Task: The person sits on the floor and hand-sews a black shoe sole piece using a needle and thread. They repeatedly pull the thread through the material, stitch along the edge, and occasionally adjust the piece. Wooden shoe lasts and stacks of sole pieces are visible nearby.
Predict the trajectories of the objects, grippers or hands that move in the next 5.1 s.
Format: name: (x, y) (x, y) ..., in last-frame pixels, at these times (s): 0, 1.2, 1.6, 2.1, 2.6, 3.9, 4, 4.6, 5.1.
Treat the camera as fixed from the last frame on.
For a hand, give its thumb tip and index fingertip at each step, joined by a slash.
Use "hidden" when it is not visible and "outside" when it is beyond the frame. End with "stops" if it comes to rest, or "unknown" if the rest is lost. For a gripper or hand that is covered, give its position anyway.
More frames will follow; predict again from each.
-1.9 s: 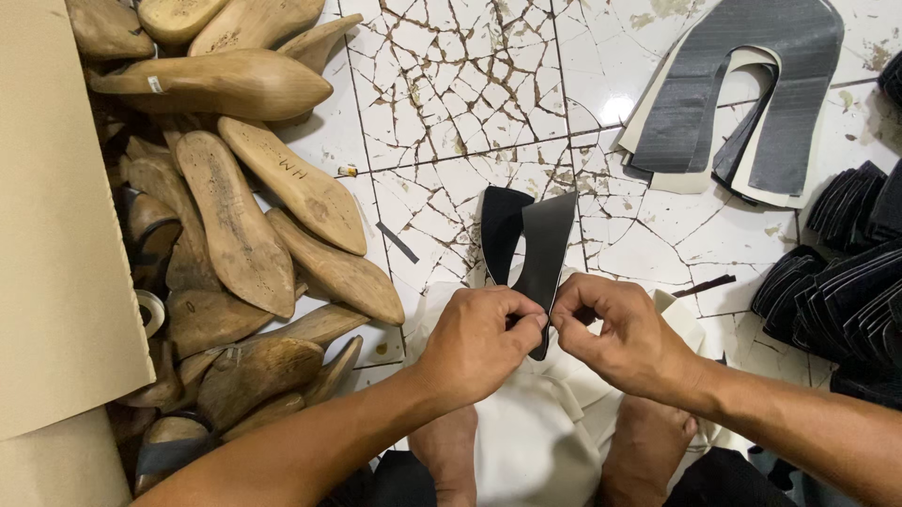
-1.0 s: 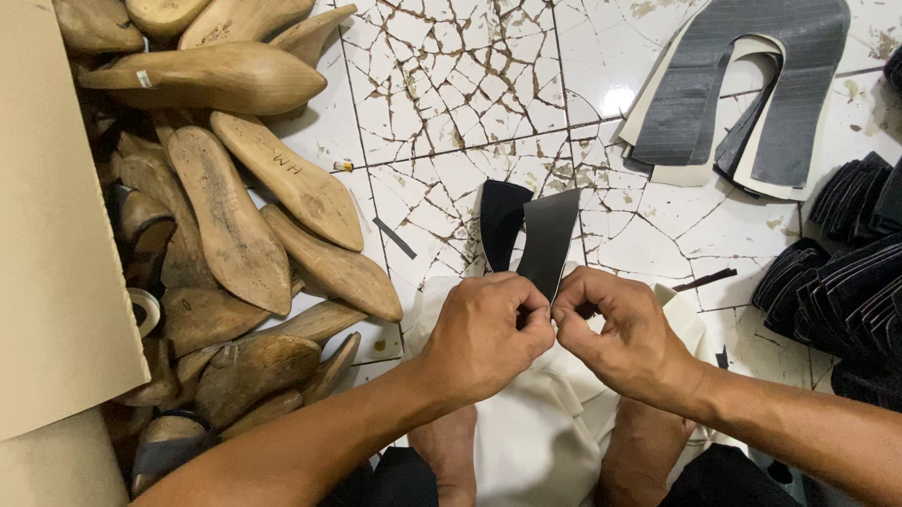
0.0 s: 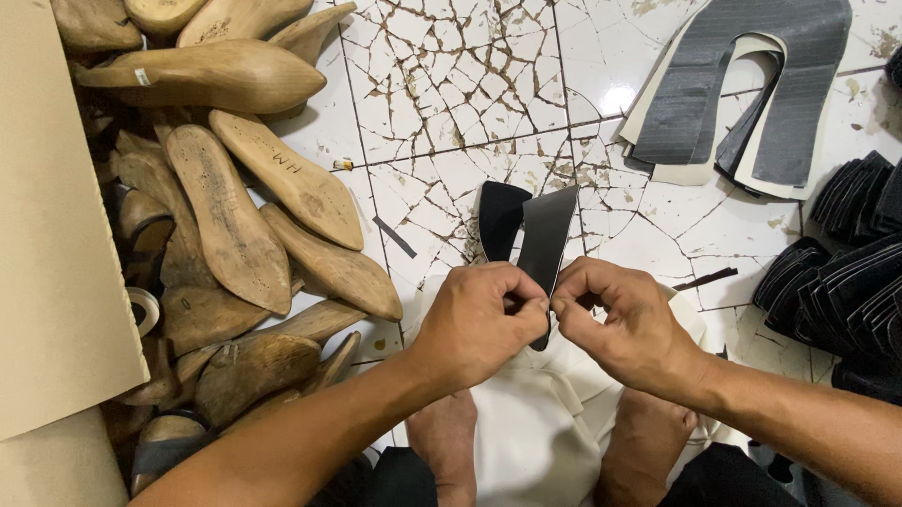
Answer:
black and grey U-shaped shoe piece: (543, 246) (515, 230) (520, 282) (553, 299) (546, 283) (548, 296) (548, 297) (536, 322) (532, 329)
left hand: (543, 309)/(539, 311) (511, 258)/(513, 262) (531, 346)/(558, 277) (519, 292)/(523, 268) (525, 308)/(527, 280) (533, 327)/(547, 287) (534, 327)/(549, 287) (528, 337)/(545, 297) (531, 340)/(544, 299)
right hand: (563, 311)/(565, 312) (537, 339)/(540, 307) (559, 332)/(566, 333) (559, 309)/(543, 317) (559, 306)/(537, 313) (563, 316)/(551, 330) (564, 317)/(552, 331) (557, 329)/(554, 345) (561, 332)/(555, 346)

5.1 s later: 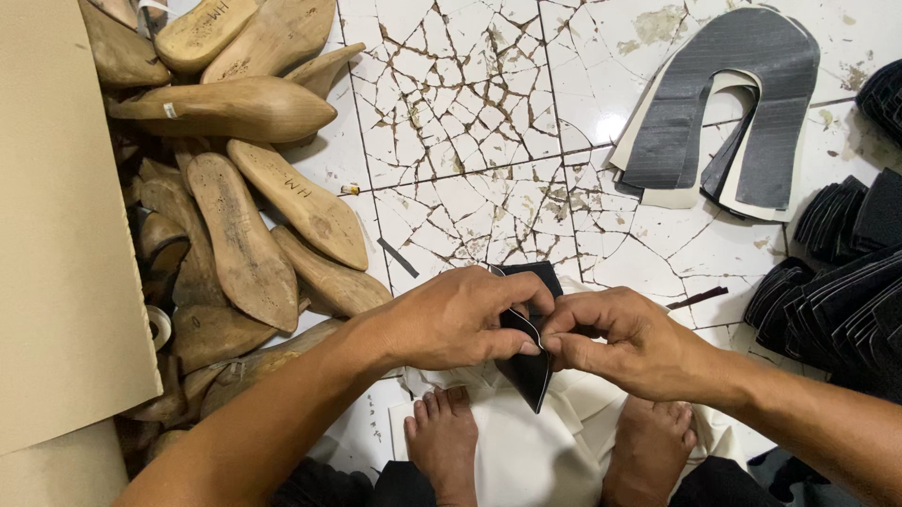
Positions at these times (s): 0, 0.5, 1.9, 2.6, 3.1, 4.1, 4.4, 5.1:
black and grey U-shaped shoe piece: (530, 345) (529, 347) (526, 279) (524, 276) (521, 280) (521, 286) (522, 292) (525, 281)
left hand: (528, 355)/(541, 315) (526, 356)/(541, 317) (547, 324)/(535, 320) (542, 332)/(531, 334) (536, 331)/(529, 329) (524, 347)/(509, 355) (525, 339)/(519, 337) (524, 324)/(516, 324)
right hand: (558, 348)/(553, 362) (559, 349)/(552, 364) (571, 320)/(561, 326) (562, 332)/(558, 332) (559, 333)/(556, 334) (554, 346)/(553, 345) (558, 344)/(557, 345) (554, 317)/(556, 330)

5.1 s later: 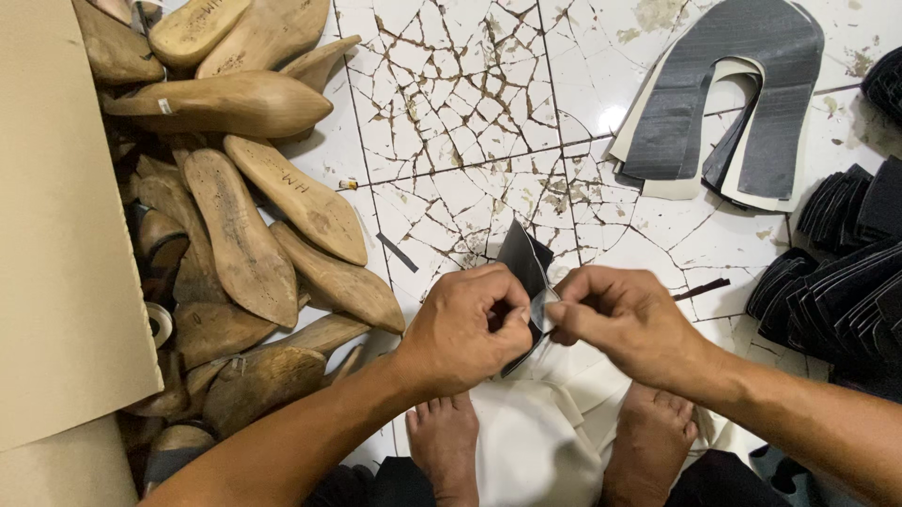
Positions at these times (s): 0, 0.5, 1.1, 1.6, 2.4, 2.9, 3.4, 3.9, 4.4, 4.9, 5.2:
black and grey U-shaped shoe piece: (524, 275) (507, 272) (510, 238) (454, 193) (457, 196) (476, 159) (422, 209) (452, 269) (420, 245) (359, 163) (395, 147)
black and cream U-shaped shoe piece: hidden hidden (562, 246) (666, 163) (678, 159) (737, 119) (716, 160) (554, 224) (630, 233) (651, 224) (636, 262)
left hand: (523, 318)/(516, 317) (536, 304)/(514, 308) (489, 261)/(483, 270) (341, 192)/(338, 203) (367, 186)/(379, 175) (359, 153)/(367, 158) (369, 179)/(365, 186) (429, 261)/(445, 220) (390, 188)/(396, 192) (316, 122)/(297, 113) (475, 228)/(478, 165)
right hand: (554, 310)/(556, 324) (562, 311)/(574, 317) (593, 236)/(588, 247) (794, 114)/(783, 120) (822, 88)/(805, 55) (898, 46)/(892, 32) (772, 115)/(770, 112) (596, 232)/(568, 201) (634, 186)/(618, 176) (662, 193)/(657, 183) (619, 217)/(615, 203)

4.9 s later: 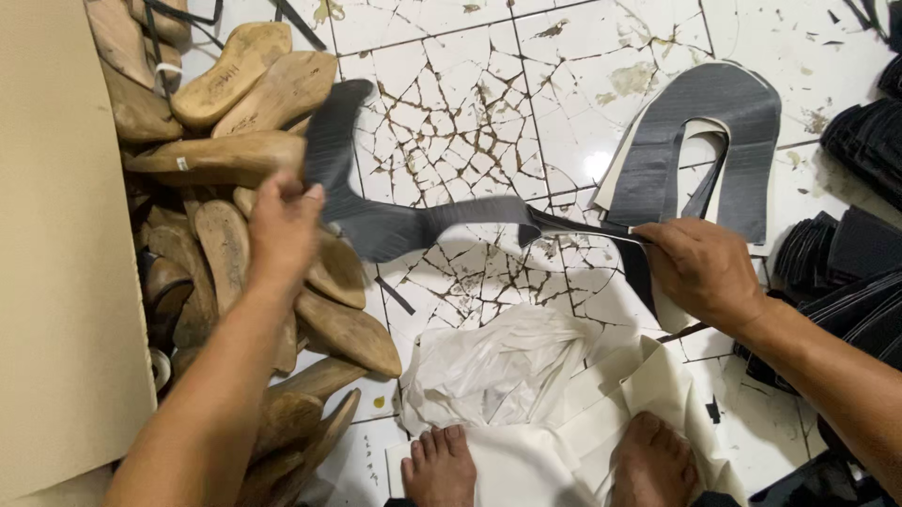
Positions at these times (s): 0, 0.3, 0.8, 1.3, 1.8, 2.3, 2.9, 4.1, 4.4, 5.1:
black and grey U-shaped shoe piece: (359, 211) (394, 196) (412, 202) (432, 263) (448, 253) (444, 254) (450, 253) (531, 297) (494, 261) (476, 367)
black and cream U-shaped shoe piece: (637, 268) (624, 303) (641, 261) (624, 312) (616, 323) (597, 339) (603, 309) hidden hidden (578, 256)
left hand: (320, 175)/(302, 166) (470, 271)/(472, 213) (453, 266)/(475, 244) (537, 336)/(553, 283) (522, 310)/(519, 318) (525, 319)/(545, 259) (493, 288)/(504, 272) (469, 198)/(515, 187) (498, 217)/(482, 156) (533, 262)/(573, 293)
right hand: (645, 239)/(640, 229) (606, 261)/(601, 247) (653, 227)/(639, 220) (614, 247)/(625, 252) (614, 233)/(608, 233) (594, 261)/(581, 244) (623, 217)/(607, 213) (576, 344)/(555, 292) (576, 317)/(572, 300) (539, 381)/(518, 355)

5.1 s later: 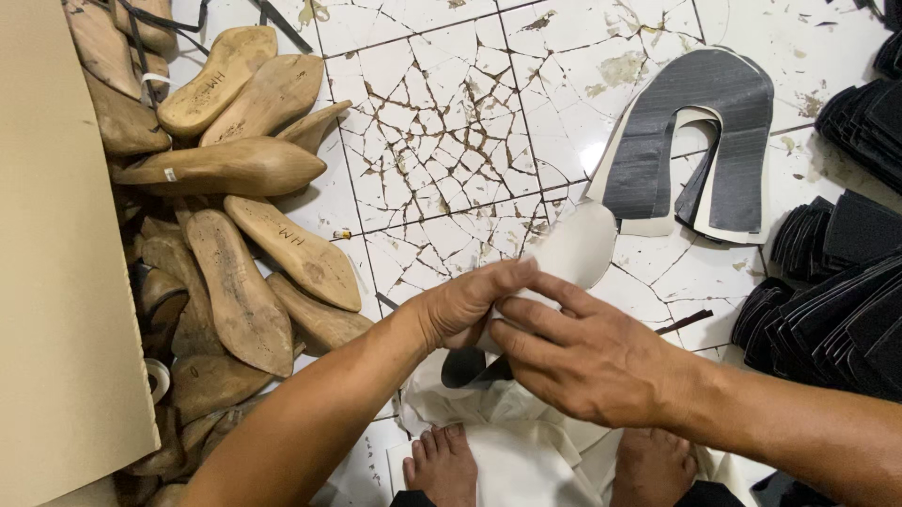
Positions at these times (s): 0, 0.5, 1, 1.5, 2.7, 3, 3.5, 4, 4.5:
black and grey U-shaped shoe piece: (472, 366) (510, 309) (565, 249) (541, 220) (714, 82) stops
black and cream U-shaped shoe piece: (571, 251) (537, 213) (592, 185) (495, 192) hidden hidden hidden hidden hidden
black U-shaped shoe piece: hidden hidden hidden hidden hidden outside (877, 176) (521, 308) (540, 288)
left hand: (526, 258)/(568, 288) (496, 255)/(535, 247) (528, 302)/(549, 281) (498, 268)/(516, 267) (545, 253)/(539, 228) (510, 310)/(509, 291) (535, 273)/(540, 258) (509, 294)/(517, 289) (520, 293)/(523, 295)
right hand: (535, 378)/(513, 352) (588, 301)/(588, 282) (612, 225)/(601, 223) (587, 262)/(568, 226) (806, 198)/(830, 169) (895, 254)/outside (830, 249)/(865, 186) (579, 332)/(574, 288) (594, 304)/(589, 284)

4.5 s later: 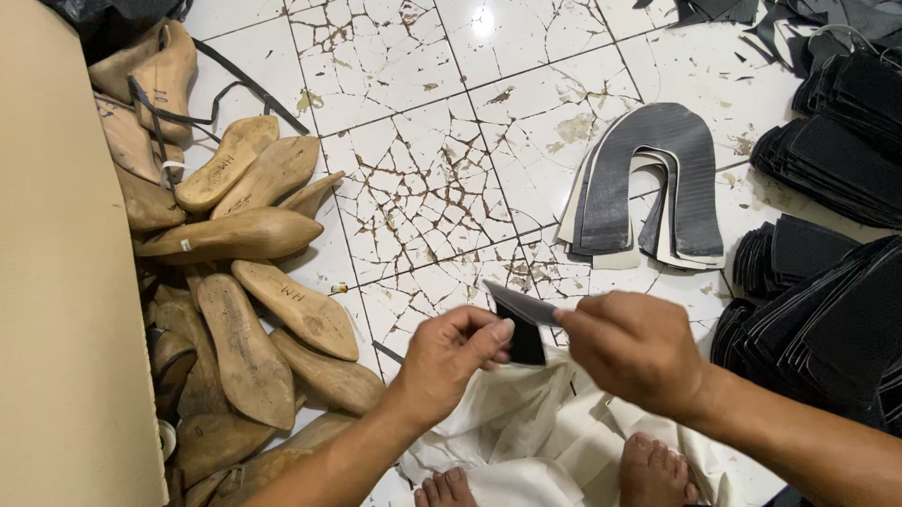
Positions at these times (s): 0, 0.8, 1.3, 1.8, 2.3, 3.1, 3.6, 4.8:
black U-shaped shoe piece: (521, 321) (520, 322) (520, 330) (529, 331) (529, 335) (528, 339) (524, 341) (488, 382)
left hand: (504, 327)/(508, 330) (514, 361)/(525, 371) (520, 376)/(527, 393) (522, 391)/(527, 406) (522, 401)/(520, 406) (525, 411)/(519, 415) (522, 416)/(516, 422) (480, 347)/(494, 340)
right hand: (572, 331)/(563, 313) (543, 364)/(537, 363) (540, 378)/(543, 382) (541, 392)/(545, 394) (544, 397)/(542, 399) (546, 405)/(543, 404) (542, 402)/(540, 413) (537, 402)/(526, 357)

